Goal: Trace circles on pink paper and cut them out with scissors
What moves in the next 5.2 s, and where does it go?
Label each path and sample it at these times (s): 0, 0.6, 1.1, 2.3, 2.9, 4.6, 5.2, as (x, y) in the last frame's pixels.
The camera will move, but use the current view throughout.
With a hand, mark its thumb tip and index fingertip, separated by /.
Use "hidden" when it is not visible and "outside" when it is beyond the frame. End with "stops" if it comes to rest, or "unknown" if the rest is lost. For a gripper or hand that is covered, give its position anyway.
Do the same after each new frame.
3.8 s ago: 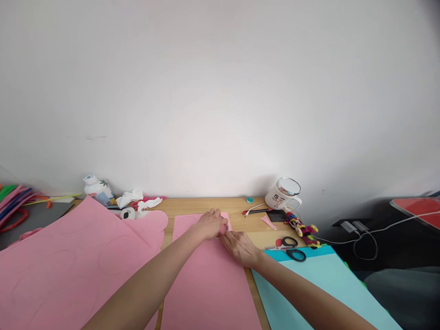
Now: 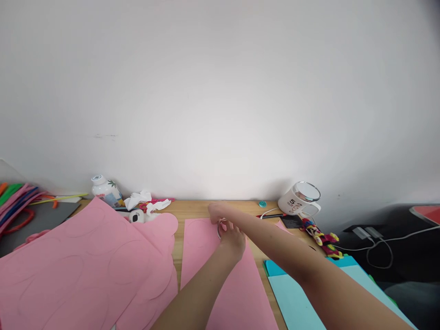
silver metal ring: (226, 229) (229, 229) (222, 220) (209, 253) (207, 253) (206, 252) (203, 251)
small pencil lead: hidden (242, 214) (225, 313) (230, 250) hidden hidden hidden
left hand: (238, 241)/(243, 231) (227, 248)/(238, 238) (218, 230)/(221, 234) (205, 263)/(215, 257) (203, 271)/(217, 253) (209, 266)/(216, 248) (204, 263)/(218, 250)
right hand: (210, 220)/(212, 219) (241, 208)/(242, 215) (226, 309)/(219, 308) (232, 247)/(233, 255) (211, 230)/(211, 233) (200, 235)/(202, 240) (221, 239)/(219, 244)

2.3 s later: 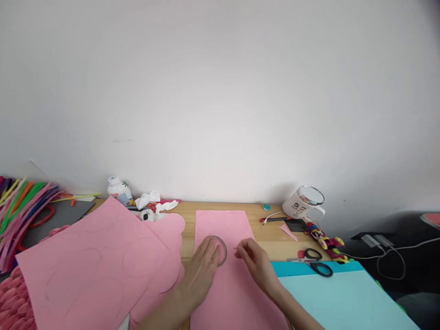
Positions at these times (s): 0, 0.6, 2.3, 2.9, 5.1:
right hand: (237, 246)/(238, 254) (217, 229)/(217, 233) (206, 234)/(208, 239) (226, 239)/(224, 244) (229, 269)/(221, 273)

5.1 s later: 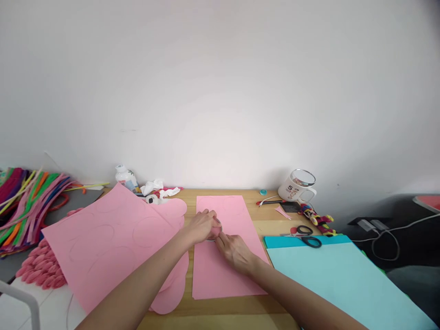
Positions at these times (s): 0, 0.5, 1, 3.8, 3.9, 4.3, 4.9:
silver metal ring: (212, 229) (212, 229) (213, 229) (207, 224) (207, 224) (212, 223) (240, 221)
small pencil lead: hidden hidden hidden hidden hidden (243, 231) (262, 219)
left hand: (213, 235)/(216, 235) (213, 238)/(217, 230) (213, 239)/(220, 227) (208, 242)/(221, 231) (208, 239)/(221, 231) (210, 231)/(212, 236) (234, 235)/(243, 240)
right hand: (225, 242)/(219, 246) (214, 254)/(210, 257) (202, 247)/(196, 243) unknown

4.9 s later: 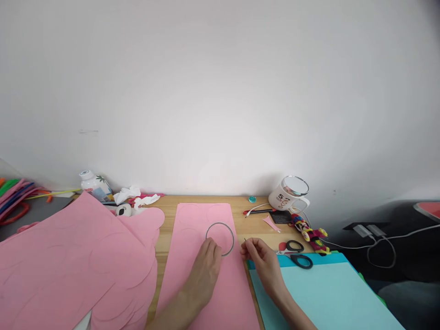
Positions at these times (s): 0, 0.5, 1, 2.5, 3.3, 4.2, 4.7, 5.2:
silver metal ring: (220, 239) (220, 243) (220, 243) (220, 244) (223, 244) (223, 250) stops
small pencil lead: (245, 240) (238, 237) (230, 227) hidden (235, 239) (234, 254) (224, 262) hidden
left hand: (212, 258)/(222, 264) (216, 258)/(221, 263) (217, 259)/(221, 264) (222, 261)/(232, 244) (216, 258)/(227, 253) (218, 251)/(223, 257) (220, 257)/(230, 248) (222, 254)/(229, 251)
right hand: (245, 241)/(244, 251) (238, 236)/(241, 241) (231, 226)/(229, 229) (216, 226)/(210, 230) (241, 240)/(236, 234) (239, 254)/(241, 260) (232, 271)/(226, 277) (244, 266)/(234, 268)

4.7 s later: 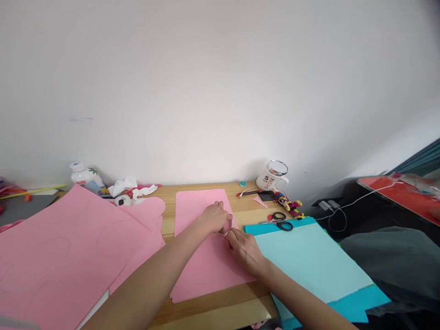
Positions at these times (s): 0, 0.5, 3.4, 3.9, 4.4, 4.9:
silver metal ring: (223, 225) (224, 225) (219, 224) (217, 220) (218, 227) (193, 258)
small pencil lead: (225, 235) hidden hidden (220, 203) (223, 205) (221, 211)
left hand: (222, 231)/(229, 224) (223, 228)/(229, 226) (232, 221)/(233, 215) (225, 233)/(230, 219) (213, 239)/(217, 246) (192, 274)/(194, 281)
right hand: (233, 240)/(229, 246) (242, 237)/(234, 239) (207, 214)/(203, 215) (222, 203)/(221, 203) (226, 207)/(224, 206) (222, 213)/(221, 211)

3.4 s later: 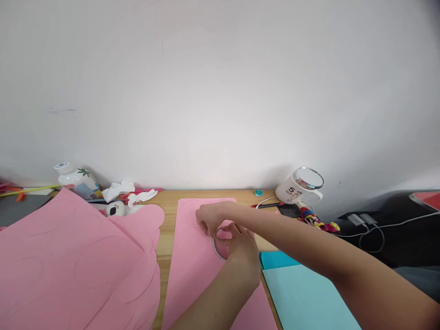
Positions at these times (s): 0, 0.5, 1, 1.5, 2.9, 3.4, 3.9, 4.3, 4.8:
silver metal ring: (227, 242) (226, 241) (227, 254) (192, 302) (197, 306) (197, 306) (199, 310) (200, 318) (198, 328)
small pencil lead: hidden (230, 219) (234, 220) (231, 232) hidden hidden (219, 309) (220, 296) hidden
left hand: (244, 241)/(245, 232) (235, 260)/(242, 241) (219, 269)/(224, 281) (189, 328)/outside outside/(218, 317) outside/(215, 320) outside/(216, 329) (191, 329)/(215, 329) outside
right hand: (214, 232)/(209, 233) (233, 219)/(231, 219) (237, 224)/(235, 221) (233, 234)/(232, 231) (190, 272)/(180, 276) (207, 266)/(200, 264) (230, 303)/(228, 296) (229, 294)/(227, 289) outside

